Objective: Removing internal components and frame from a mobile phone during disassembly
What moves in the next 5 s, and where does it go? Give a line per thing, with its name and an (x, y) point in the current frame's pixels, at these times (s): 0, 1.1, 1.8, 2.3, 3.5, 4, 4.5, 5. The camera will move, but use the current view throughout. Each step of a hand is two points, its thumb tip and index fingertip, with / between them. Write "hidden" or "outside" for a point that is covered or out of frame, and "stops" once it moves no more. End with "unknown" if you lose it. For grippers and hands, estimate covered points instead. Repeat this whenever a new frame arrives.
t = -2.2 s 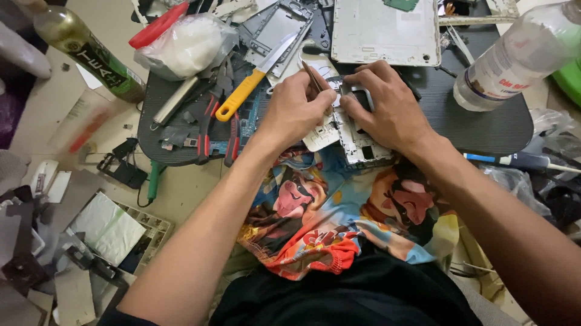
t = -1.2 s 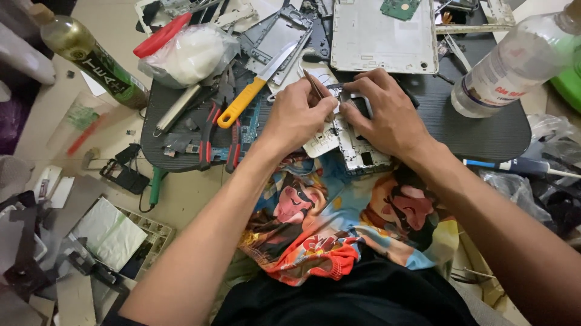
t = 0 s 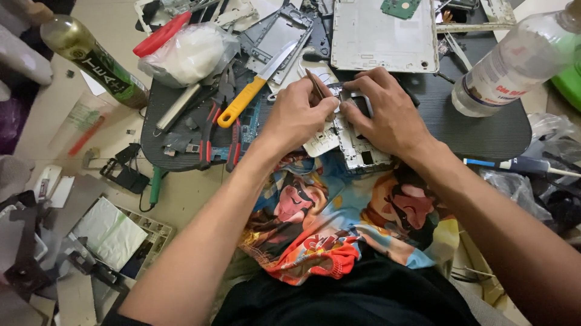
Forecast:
long flat metal pry tool: (317, 86) (314, 84) (310, 78) (312, 77) (348, 104) (291, 85) (305, 84) (304, 85)
clear plastic bottle with white label: (509, 66) (509, 66) (505, 60) (494, 62) stops
left hand: (332, 101)/(333, 101) (336, 97)/(331, 97) (325, 78)/(317, 108) (324, 79)/(321, 104) (325, 117)/(347, 89) (322, 89)/(321, 94) (329, 100)/(330, 104) (326, 100)/(328, 106)
right hand: (345, 104)/(344, 86) (343, 101)/(352, 78) (491, 78)/(503, 67) (492, 70)/(498, 73) (356, 109)/(357, 112) (338, 125)/(344, 79) (332, 135)/(342, 87) (332, 136)/(342, 88)

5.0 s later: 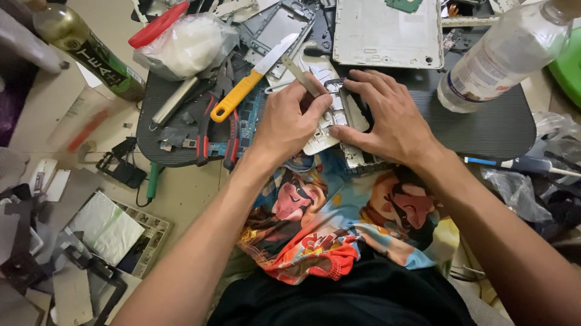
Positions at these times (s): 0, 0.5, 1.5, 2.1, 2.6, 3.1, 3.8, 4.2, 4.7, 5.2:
phone midframe: (352, 123) (351, 123) (354, 111) (352, 96) (350, 93) (349, 94) (341, 103) stops
long flat metal pry tool: (304, 80) (303, 77) (288, 79) (301, 83) (296, 100) (299, 111) (316, 103) hidden hidden hidden
left hand: (326, 96)/(329, 102) (326, 96)/(326, 101) (327, 93)/(318, 94) (308, 70)/(321, 68) (254, 69)/(315, 79) (316, 107)/(314, 105) (309, 110)/(310, 105) (307, 119)/(319, 117) (300, 118)/(315, 116) (299, 119)/(313, 120)
right hand: (332, 133)/(343, 83) (332, 133)/(342, 84) (349, 152)/(354, 101) (352, 117)/(351, 90) (353, 118)/(353, 89) (353, 120)/(352, 92) (340, 129)/(344, 99) (339, 131)/(343, 102) (337, 129)/(343, 102) (333, 130)/(339, 102)

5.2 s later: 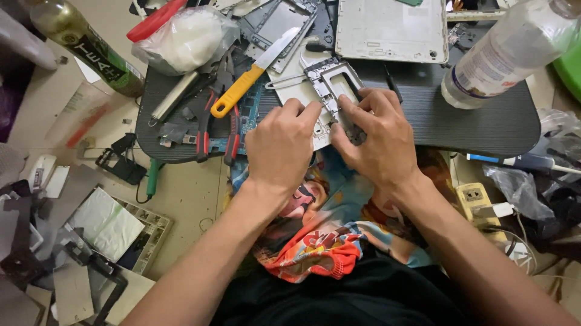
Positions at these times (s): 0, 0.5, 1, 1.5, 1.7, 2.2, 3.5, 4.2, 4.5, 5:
left hand: (300, 115)/(315, 115) (300, 116)/(314, 116) (301, 112)/(315, 119) (304, 115)/(314, 117) (305, 116)/(317, 119) (304, 118)/(316, 116) (307, 119)/(317, 118) (308, 119)/(317, 118) (314, 119)/(317, 119) (319, 112)/(318, 109)

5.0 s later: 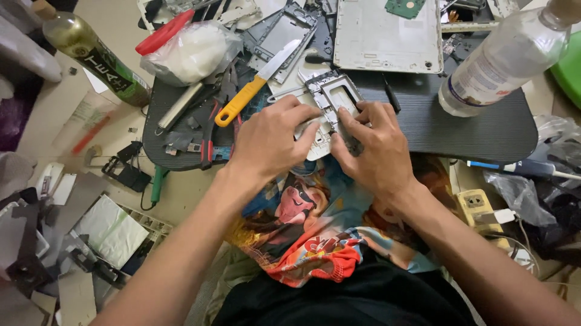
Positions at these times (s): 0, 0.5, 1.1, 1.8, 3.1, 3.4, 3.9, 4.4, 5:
phone midframe: (340, 108) (340, 107) (339, 107) (339, 107) (353, 109) (370, 93) stops
long flat metal pry tool: (310, 121) hidden hidden hidden hidden hidden hidden (328, 131) (328, 131)
left hand: (319, 121)/(318, 118) (316, 126)/(319, 129) (311, 127)/(319, 131) (312, 129)/(319, 121) (299, 105)/(293, 99) (297, 106)/(293, 99) (334, 101)/(328, 91) (314, 81)/(309, 70) (310, 84)/(324, 84)
right hand: (335, 136)/(340, 109) (336, 137)/(341, 110) (336, 137)/(340, 111) (336, 136)/(340, 110) (348, 138)/(359, 121) (357, 118)/(370, 106) (353, 110)/(389, 77) (354, 107)/(402, 59) (354, 106)/(395, 67)

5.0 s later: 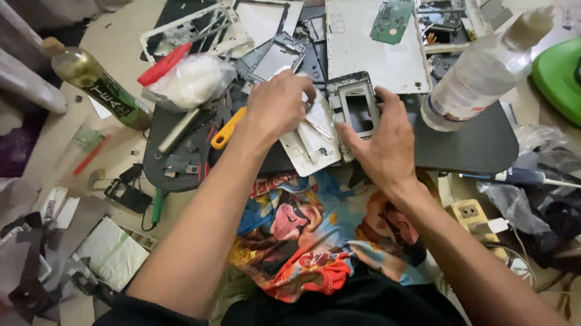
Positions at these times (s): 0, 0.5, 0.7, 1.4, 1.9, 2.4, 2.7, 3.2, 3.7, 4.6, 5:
phone midframe: (356, 114) (356, 112) (356, 111) (356, 112) (380, 97) (372, 108) (357, 113) (357, 117) (366, 118) stops
small thin metal pry pick: hidden hidden hidden hidden (343, 122) (315, 89) (329, 121) (334, 121) (329, 124) (334, 127) (334, 127)
left hand: (298, 104)/(311, 104) (299, 103)/(308, 103) (301, 102)/(312, 98) (305, 97)/(308, 93) (333, 129)/(334, 133) (304, 96)/(310, 93) (319, 126)/(327, 116) (333, 128)/(330, 127) (328, 131)/(330, 126) (331, 127)/(335, 132) (331, 127)/(334, 133)
right hand: (340, 124)/(377, 86) (341, 122)/(378, 83) (342, 121)/(378, 82) (339, 121)/(377, 84) (365, 104)/(387, 94) (355, 104)/(375, 99) (344, 115)/(364, 117) (341, 122)/(358, 101) (350, 120)/(374, 105) stops

